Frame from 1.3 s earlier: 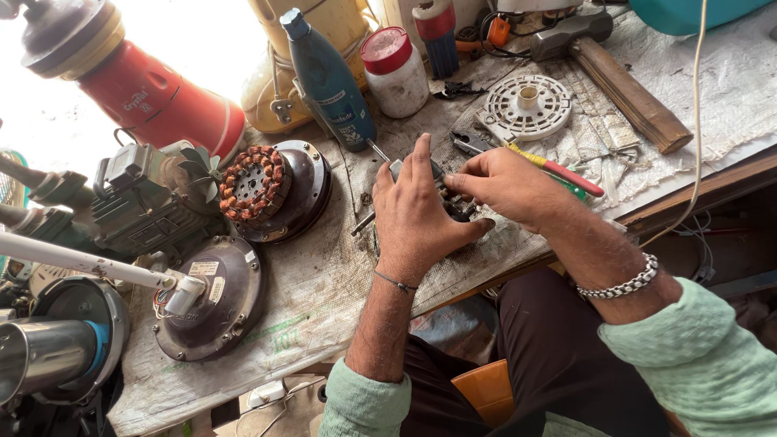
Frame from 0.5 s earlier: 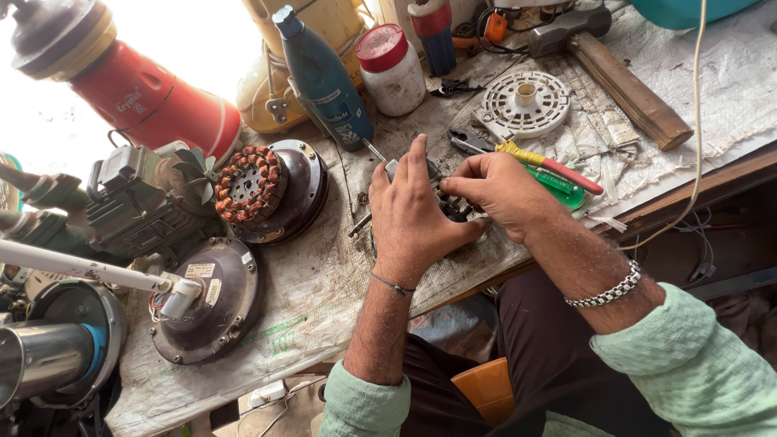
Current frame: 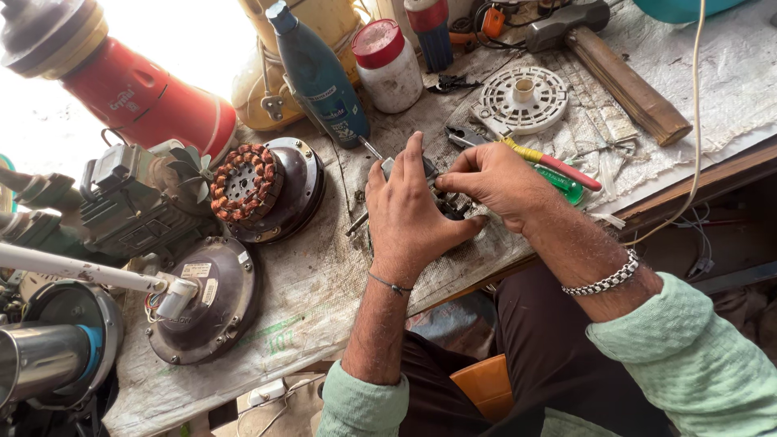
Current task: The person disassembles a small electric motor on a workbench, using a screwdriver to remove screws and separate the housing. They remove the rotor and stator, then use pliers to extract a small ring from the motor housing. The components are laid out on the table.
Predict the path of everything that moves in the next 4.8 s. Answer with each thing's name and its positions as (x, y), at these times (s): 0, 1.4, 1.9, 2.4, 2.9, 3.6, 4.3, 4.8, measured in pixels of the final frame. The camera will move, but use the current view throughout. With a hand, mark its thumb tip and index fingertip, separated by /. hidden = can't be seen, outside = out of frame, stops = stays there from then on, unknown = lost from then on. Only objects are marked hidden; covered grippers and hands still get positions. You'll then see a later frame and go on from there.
dark motor stator with copper windings and wires: (430, 180) (429, 179) (429, 180) (429, 177) (428, 178) (416, 187) (427, 187) (404, 200)
silver motor end cover with mounting pin: (390, 166) (389, 167) (390, 167) (392, 166) (390, 167) (397, 172) (407, 173) (404, 180)
rotor with long steel shaft: (378, 155) (377, 156) (378, 155) (378, 155) (377, 155) (381, 154) (381, 165) (429, 174)
dark metal rear motor housing: (453, 208) (452, 209) (452, 210) (446, 202) (445, 202) (433, 212) (452, 208) (408, 230)
left hand: (475, 222)/(413, 133) (477, 222)/(412, 134) (476, 222)/(412, 134) (486, 221)/(413, 132) (490, 222)/(414, 133) (382, 167)/(361, 162) (419, 199)/(396, 168) (395, 223)/(371, 144)
right hand: (439, 181)/(445, 182) (442, 187)/(449, 188) (441, 186)/(448, 183) (525, 172)/(534, 172) (529, 140)/(540, 128) (408, 250)/(446, 151) (434, 236)/(447, 153) (428, 243)/(451, 148)

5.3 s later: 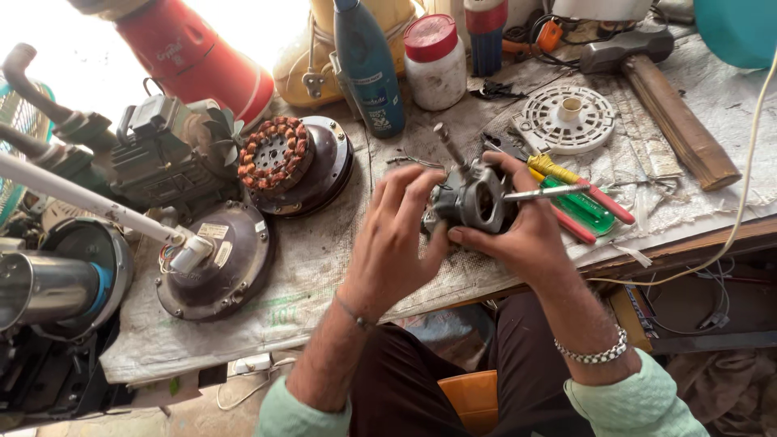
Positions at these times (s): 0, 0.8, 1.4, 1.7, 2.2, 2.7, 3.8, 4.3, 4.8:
dark motor stator with copper windings and wires: (447, 204) (439, 225) (443, 231) (444, 231) (446, 233) (441, 234) (442, 235) (447, 235) (450, 235)
silver motor end cover with mounting pin: (477, 198) (467, 202) (486, 196) (489, 195) (496, 200) (491, 199) (489, 201) (502, 207) (506, 204)
rotor with long steel shaft: (512, 197) (492, 197) (510, 195) (512, 193) (518, 194) (512, 190) (475, 209) (481, 215) (480, 214)
left hand: (447, 225)/(442, 160) (469, 246)/(434, 183) (462, 254)/(446, 187) (463, 254)/(444, 191) (466, 254)/(446, 192) (463, 258)/(438, 192) (458, 252)/(440, 194) (463, 256)/(450, 198) (470, 253)/(452, 195)
right hand: (452, 236)/(485, 154) (450, 237)/(463, 177) (472, 227)/(477, 176) (475, 226)/(491, 165) (483, 231)/(504, 160) (473, 231)/(529, 152) (488, 227)/(527, 164) (551, 141)/(518, 180) (505, 191)/(494, 193)

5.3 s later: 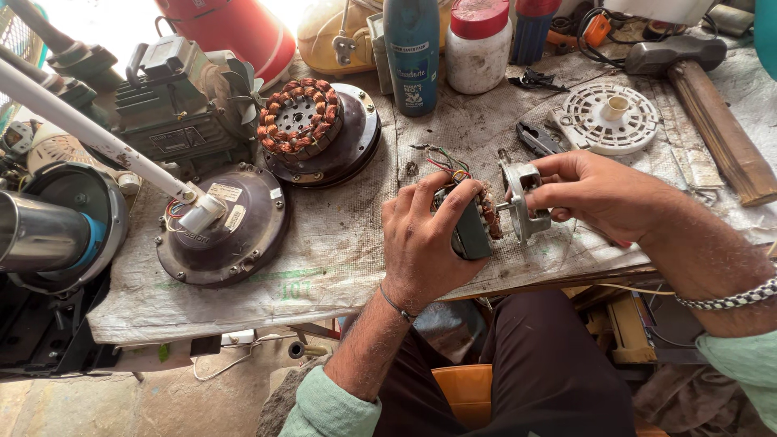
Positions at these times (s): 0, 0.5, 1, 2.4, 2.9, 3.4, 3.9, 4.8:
silver motor end cover with mounting pin: (524, 202) (523, 199) (523, 201) (524, 203) (547, 192) (554, 194) (551, 194) (576, 188)
right hand: (529, 203)/(511, 190) (526, 202)/(511, 194) (577, 124)/(526, 171) (538, 123)/(519, 172) (558, 111)/(538, 168) (542, 147)/(541, 177) (588, 170)/(555, 162) (608, 201)/(576, 156)

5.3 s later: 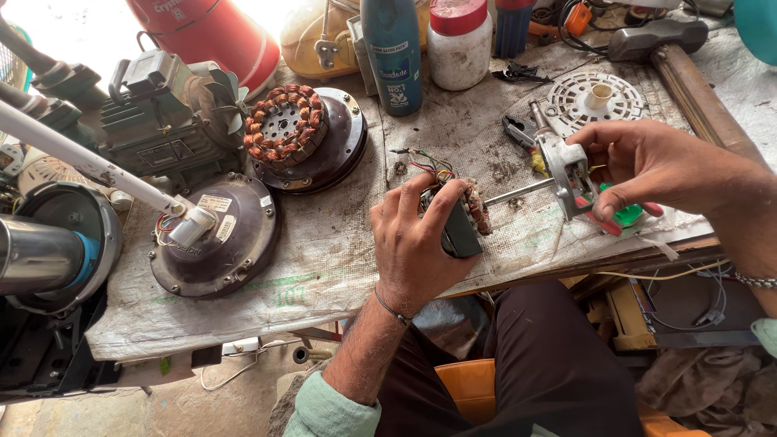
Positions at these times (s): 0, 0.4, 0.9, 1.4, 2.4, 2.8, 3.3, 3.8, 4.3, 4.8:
dark motor stator with copper windings and wires: (461, 222) (462, 221) (463, 222) (463, 223) (458, 221) (461, 220) (451, 222) (439, 221) (438, 221) (441, 239)
silver motor end cover with mounting pin: (568, 176) (565, 176) (568, 174) (573, 176) (620, 104) (580, 103) (586, 103) stops
rotor with long steel shaft: (495, 200) (495, 200) (495, 198) (496, 200) (494, 198) (495, 197) (481, 201) (460, 202) (459, 204) (463, 238)
left hand: (473, 250)/(464, 186) (472, 250)/(463, 184) (474, 247)/(465, 184) (474, 247)/(466, 184) (469, 243)/(463, 183) (469, 241)/(463, 182) (477, 237)/(438, 180) (462, 242)/(417, 183) (462, 238)/(427, 179) (463, 269)/(434, 206)
right hand: (596, 210)/(569, 153) (589, 205)/(567, 151) (593, 200)/(566, 152) (612, 171)/(571, 154) (622, 139)/(627, 96) (568, 112)/(565, 80) (506, 200)/(508, 180) (474, 200)/(479, 180) (465, 206)/(467, 194) (470, 247)/(478, 234)

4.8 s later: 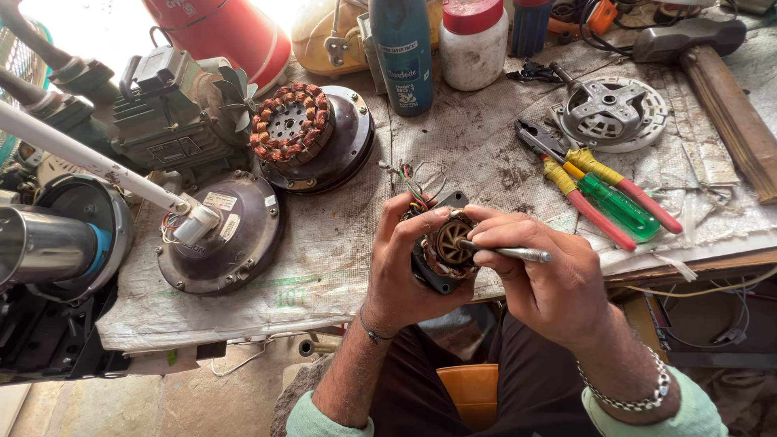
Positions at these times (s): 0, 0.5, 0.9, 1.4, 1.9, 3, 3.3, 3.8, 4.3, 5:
rotor with long steel shaft: (469, 245) (471, 246) (472, 248) (469, 247) (471, 247) (472, 248) (472, 248) (481, 241) (487, 244) (589, 157)
right hand: (476, 254)/(483, 241) (478, 256)/(487, 242) (481, 255)/(492, 244) (476, 260)/(487, 244) (478, 258)/(491, 244) (478, 270)/(497, 240) (475, 265)/(478, 237) (479, 248)/(491, 233) (490, 245)/(501, 241) (611, 136)/(616, 132)

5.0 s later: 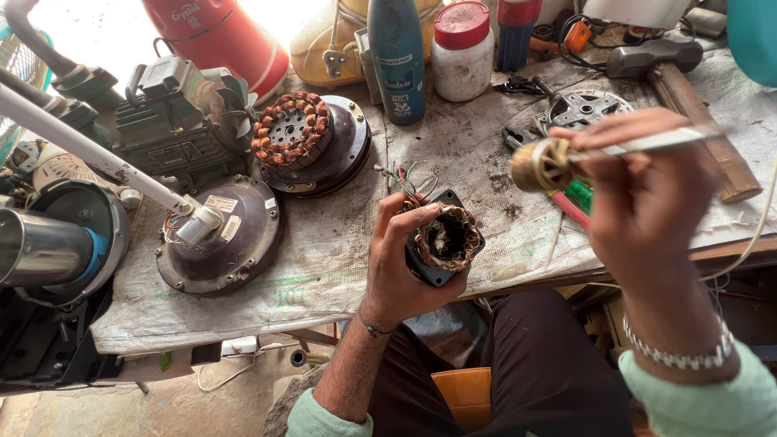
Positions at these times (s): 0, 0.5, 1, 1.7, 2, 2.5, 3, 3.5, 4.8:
dark motor stator with copper windings and wires: (444, 239) (447, 240) (449, 246) (446, 244) (445, 244) (440, 240) (453, 235) (450, 247) (480, 246)
rotor with long steel shaft: (571, 159) (473, 121) (442, 154) (465, 121) stops
left hand: (464, 262)/(436, 206) (463, 265)/(438, 211) (463, 273)/(440, 215) (462, 271)/(435, 213) (460, 271)/(436, 214) (453, 267)/(397, 189) (460, 273)/(417, 190) (455, 275)/(411, 190) (458, 273)/(385, 184)
right hand: (590, 141)/(594, 138) (483, 118)/(478, 110) (465, 151)/(453, 137) (511, 198)/(475, 147) (499, 264)/(483, 172) (451, 271)/(418, 191) (460, 269)/(437, 197) (456, 271)/(436, 205) (493, 291)/(449, 209)

